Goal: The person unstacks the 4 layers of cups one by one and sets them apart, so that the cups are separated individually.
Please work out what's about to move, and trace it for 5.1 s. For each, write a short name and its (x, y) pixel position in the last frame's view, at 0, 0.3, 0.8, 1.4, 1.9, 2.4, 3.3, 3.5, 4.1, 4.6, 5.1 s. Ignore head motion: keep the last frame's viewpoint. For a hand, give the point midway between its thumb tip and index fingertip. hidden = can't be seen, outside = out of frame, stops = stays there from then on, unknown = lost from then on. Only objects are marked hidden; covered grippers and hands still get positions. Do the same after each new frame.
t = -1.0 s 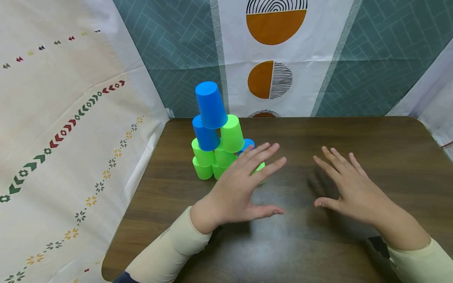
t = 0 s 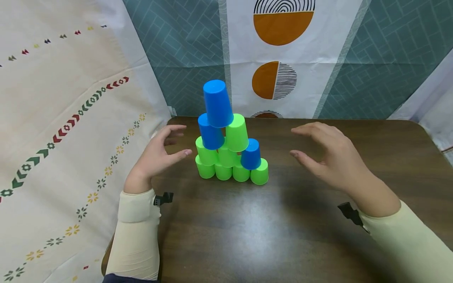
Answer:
blue plastic cup: (218, 103) (218, 103) (218, 103) (218, 103) (217, 103) (219, 97) (306, 103) (320, 115) (343, 130) (350, 135) (350, 136)
left hand: (185, 140) (192, 151) (201, 165) stops
right hand: (291, 145) (279, 133) (251, 115) (223, 104) (217, 105) (220, 99) (307, 104) (322, 116) (346, 131) (357, 134) (357, 136)

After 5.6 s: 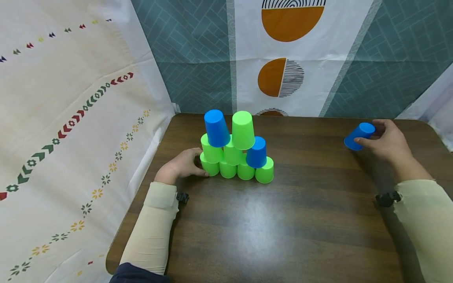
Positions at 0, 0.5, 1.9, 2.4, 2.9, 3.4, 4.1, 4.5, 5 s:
green plastic cup: (243, 130) (243, 130) (243, 130) (244, 128) (282, 115) (347, 115) (401, 126) (404, 138) (394, 145)
right hand: (367, 128) (344, 111) (243, 127) (241, 125) (280, 111) (346, 114) (401, 120) (406, 136) (399, 145)

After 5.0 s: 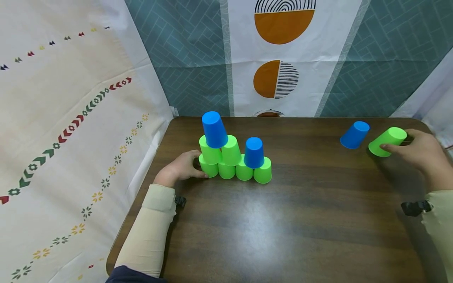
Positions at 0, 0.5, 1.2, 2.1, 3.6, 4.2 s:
blue plastic cup: (214, 130) (214, 130) (214, 130) (214, 130) (242, 114) (338, 116)
right hand: (393, 141) (391, 142) (396, 112) (247, 120) (238, 107) (341, 109)

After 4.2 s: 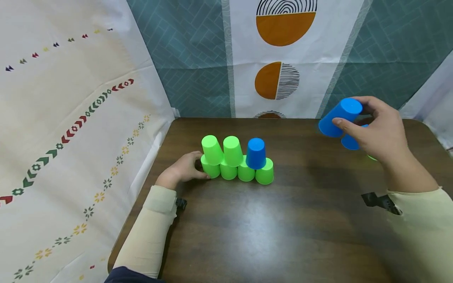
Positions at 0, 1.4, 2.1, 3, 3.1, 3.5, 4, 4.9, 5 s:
blue plastic cup: (340, 117) (417, 155) stops
blue plastic cup: (256, 153) (256, 153) (256, 153) (256, 153) (256, 153) (256, 153) (256, 153) (264, 147) (269, 145)
right hand: (342, 110) (427, 147) (430, 130) (331, 124) (316, 129) (272, 145) (254, 148) (263, 143) (269, 140)

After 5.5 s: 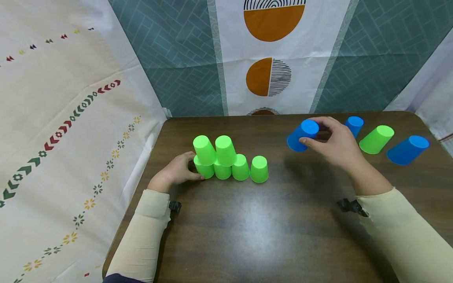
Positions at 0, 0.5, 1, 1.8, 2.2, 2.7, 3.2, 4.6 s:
blue plastic cup: (302, 135) (338, 143) (348, 149) (352, 149) stops
right hand: (304, 130) (340, 137) (352, 141) (354, 142) (355, 142) (318, 130) (260, 143) (231, 145)

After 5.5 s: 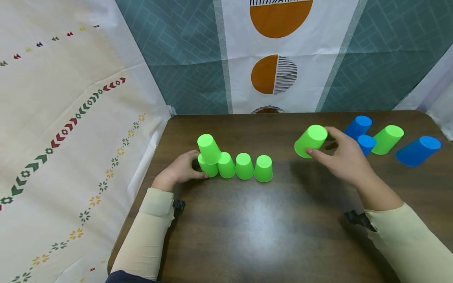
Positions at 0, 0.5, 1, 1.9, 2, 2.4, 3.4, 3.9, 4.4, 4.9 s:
green plastic cup: (311, 141) (364, 151) (391, 161) (400, 162) (400, 162) (397, 164) stops
right hand: (311, 140) (366, 152) (394, 161) (408, 161) (408, 162) (404, 164) (364, 136) (289, 141) (246, 146) (217, 147)

